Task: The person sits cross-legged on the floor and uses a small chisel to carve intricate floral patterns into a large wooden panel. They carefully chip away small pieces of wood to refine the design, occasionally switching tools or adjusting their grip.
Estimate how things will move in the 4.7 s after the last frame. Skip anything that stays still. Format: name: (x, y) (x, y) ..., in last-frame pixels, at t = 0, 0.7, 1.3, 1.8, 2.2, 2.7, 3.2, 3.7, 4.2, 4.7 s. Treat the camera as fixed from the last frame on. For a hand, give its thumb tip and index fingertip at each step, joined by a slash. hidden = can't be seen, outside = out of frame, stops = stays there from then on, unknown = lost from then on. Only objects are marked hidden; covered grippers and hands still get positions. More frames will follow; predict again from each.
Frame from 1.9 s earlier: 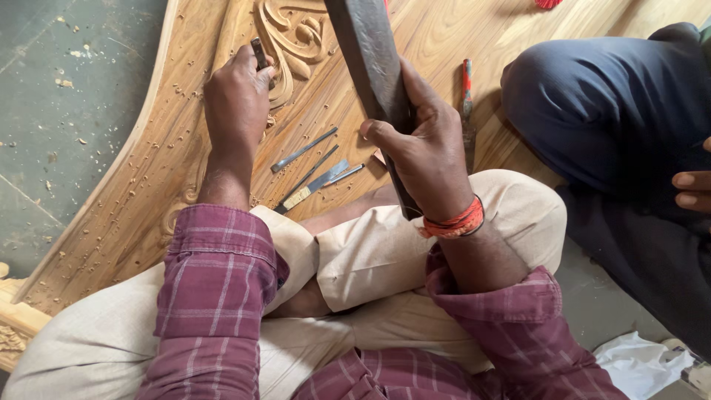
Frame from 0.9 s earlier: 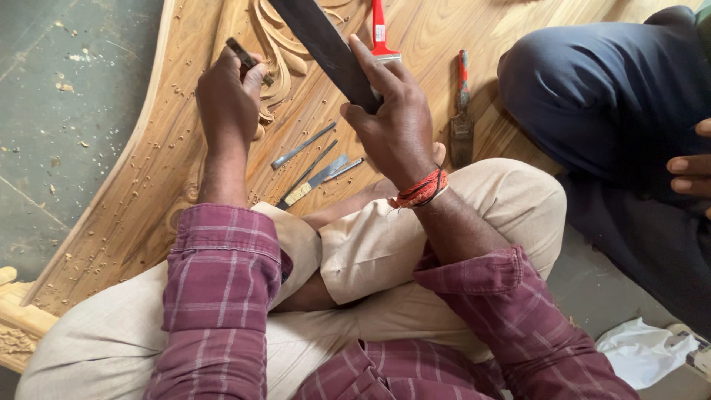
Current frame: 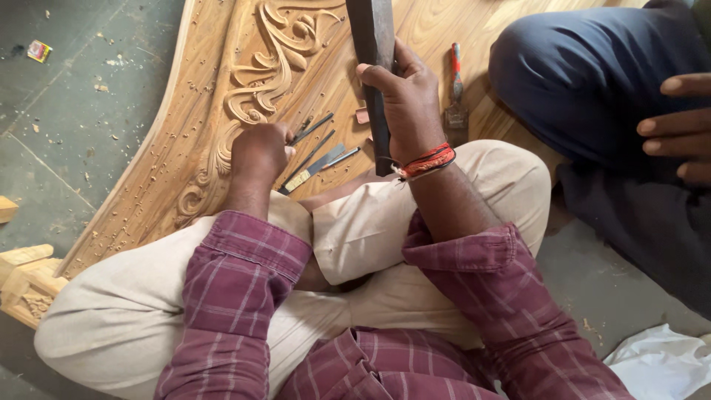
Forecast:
long dark bar mallet: (375, 67) (376, 68) (378, 48) (398, 31) (366, 48) stops
small dark carving chisel: (300, 130) (298, 120) (284, 138) (270, 146) stops
red-handled paintbrush: (363, 49) (363, 49) (363, 49) (363, 49) (351, 54) (266, 49) (243, 88) (214, 91) (215, 88) (217, 83)
left hand: (296, 148)/(289, 137) (295, 137)/(284, 135) (284, 158)/(282, 150) (194, 148)/(186, 141) (135, 128)/(128, 121) (127, 127)/(121, 117) (137, 131)/(127, 122) (144, 134)/(133, 124) (147, 137)/(135, 125) (152, 141)/(141, 129)
right hand: (363, 68)/(368, 31) (372, 74)/(371, 52) (369, 64)/(375, 50) (400, 63)/(414, 58) (348, 67)/(369, 25) (262, 45)/(270, 20) (238, 85)/(241, 59) (218, 88)/(219, 68) (217, 86)/(218, 69) (217, 82)/(218, 58)

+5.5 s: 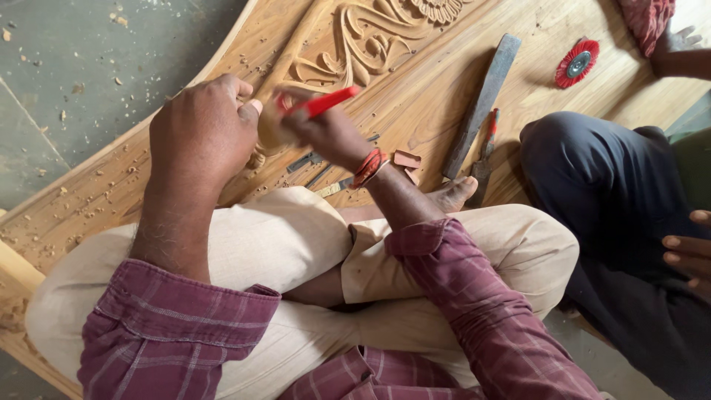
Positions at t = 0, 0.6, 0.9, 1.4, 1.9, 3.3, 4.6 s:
flat steel chisel: (298, 164) (298, 164) (298, 164) (298, 164) (310, 162) (317, 80) (299, 82)
red-handled paintbrush: (291, 113) (438, 71) (449, 100) stops
left hand: (254, 106)/(245, 92) (260, 122)/(257, 120) (268, 135)/(261, 130) (258, 124)/(251, 115) (254, 124)/(252, 108) (274, 121)/(255, 117) (273, 119)/(254, 111)
right hand: (294, 111)/(287, 86) (420, 76)/(439, 67) (452, 100)/(468, 95) (396, 159)/(388, 153) (313, 165)/(311, 160) (326, 81)/(321, 82) (312, 80)/(305, 78)

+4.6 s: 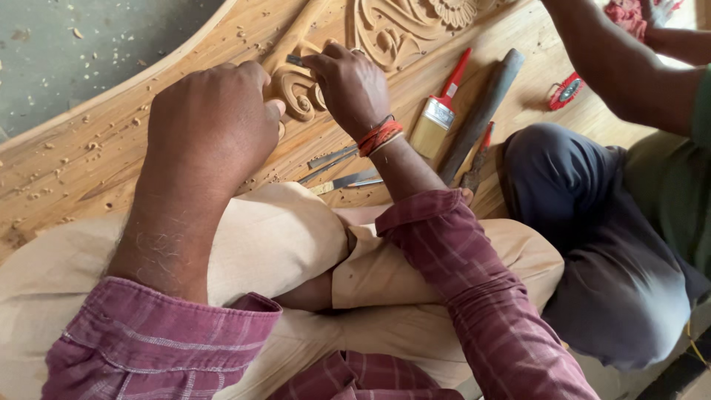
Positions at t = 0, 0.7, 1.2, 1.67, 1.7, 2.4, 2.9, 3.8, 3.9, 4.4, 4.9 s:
flat steel chisel: (303, 62) (339, 68) (317, 93) (320, 88) (325, 91) (404, 116) (400, 110) (397, 132) stops
left hand: (280, 108)/(255, 93) (267, 105)/(253, 85) (263, 117)/(248, 95) (265, 117)/(252, 92) (267, 117)/(252, 93) (284, 144)/(270, 116) (260, 128)/(242, 98) (266, 102)/(252, 86) (267, 101)/(252, 94) (266, 109)/(252, 103) (268, 117)/(266, 106)
right hand: (315, 61)/(307, 57) (343, 69)/(340, 69) (316, 95)/(313, 97) (341, 87)/(332, 101) (343, 88)/(335, 103) (431, 119)/(429, 103) (401, 133)/(404, 136) (296, 110)/(292, 94) (299, 102)/(289, 93) (304, 94)/(309, 96) (315, 89)/(317, 96)

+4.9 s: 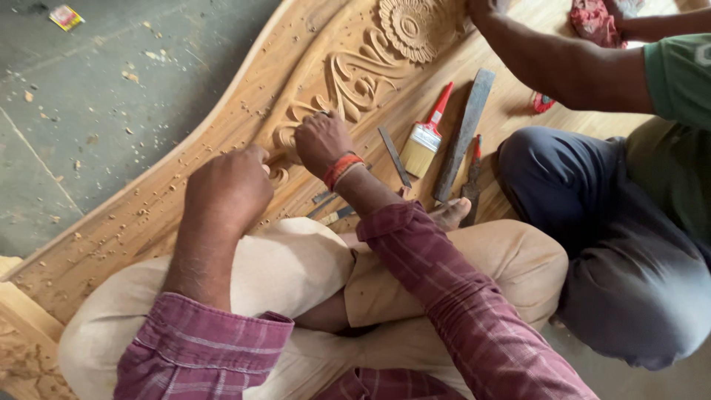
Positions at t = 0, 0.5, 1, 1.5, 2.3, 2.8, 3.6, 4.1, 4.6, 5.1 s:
folded reddish sandpaper piece: hidden hidden hidden hidden (403, 208) (358, 141) (371, 145) (374, 141) (372, 143) hidden
left hand: (262, 167)/(261, 159) (260, 165)/(258, 159) (265, 162)/(268, 150) (259, 165)/(267, 149) (389, 198)/(383, 180) (361, 144)/(353, 141) (370, 148)/(366, 147) (373, 144)/(367, 144) (371, 146)/(366, 144) (377, 146)/(378, 144)
right hand: (305, 139)/(309, 144) (288, 152)/(300, 149) (292, 139)/(294, 144) (315, 160)/(315, 164) (423, 233)/(413, 225) (543, 150)/(543, 134) (529, 155)/(527, 136) (537, 156)/(536, 137) (528, 154)/(526, 135) (527, 158)/(527, 139)

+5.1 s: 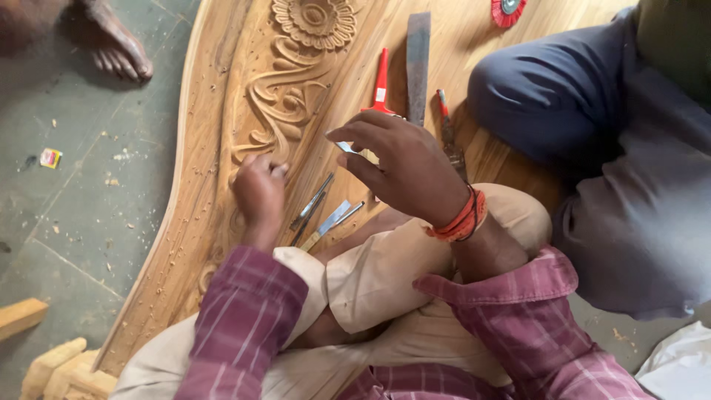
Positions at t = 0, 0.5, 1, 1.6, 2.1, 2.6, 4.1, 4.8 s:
folded reddish sandpaper piece: hidden hidden hidden hidden hidden hidden (244, 229) (246, 171)
left hand: (285, 164)/(282, 163) (280, 138)/(280, 142) (282, 134)/(282, 141) (285, 157)/(281, 155) (277, 163)/(274, 164) (272, 188)/(268, 190) (216, 235)/(199, 214) (149, 227)/(129, 209)
right hand: (342, 160)/(334, 137) (336, 163)/(329, 141) (341, 163)/(333, 140) (344, 163)/(336, 142) (332, 163)/(326, 144) (339, 169)/(331, 149) (247, 236)/(243, 220) (244, 174)/(249, 174)

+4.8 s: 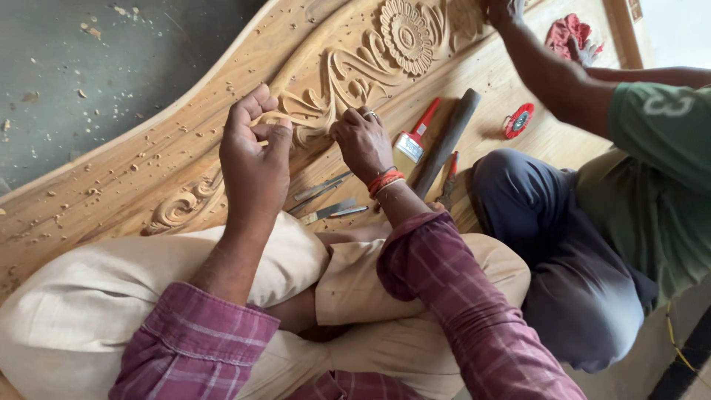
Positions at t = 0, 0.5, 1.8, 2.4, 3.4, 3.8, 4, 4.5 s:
left hand: (286, 123)/(265, 91) (276, 121)/(264, 93) (278, 115)/(276, 93) (266, 113)/(265, 90) (267, 111)/(267, 91) (259, 103)/(259, 83) (258, 102)/(259, 81) (263, 102)/(264, 82)
right hand: (331, 132)/(333, 135) (335, 130)/(332, 133) (333, 131)/(324, 133) (335, 144)/(323, 143) (338, 148)/(330, 150) (322, 126)/(317, 123) (320, 129)/(311, 123) (311, 114)/(307, 109)

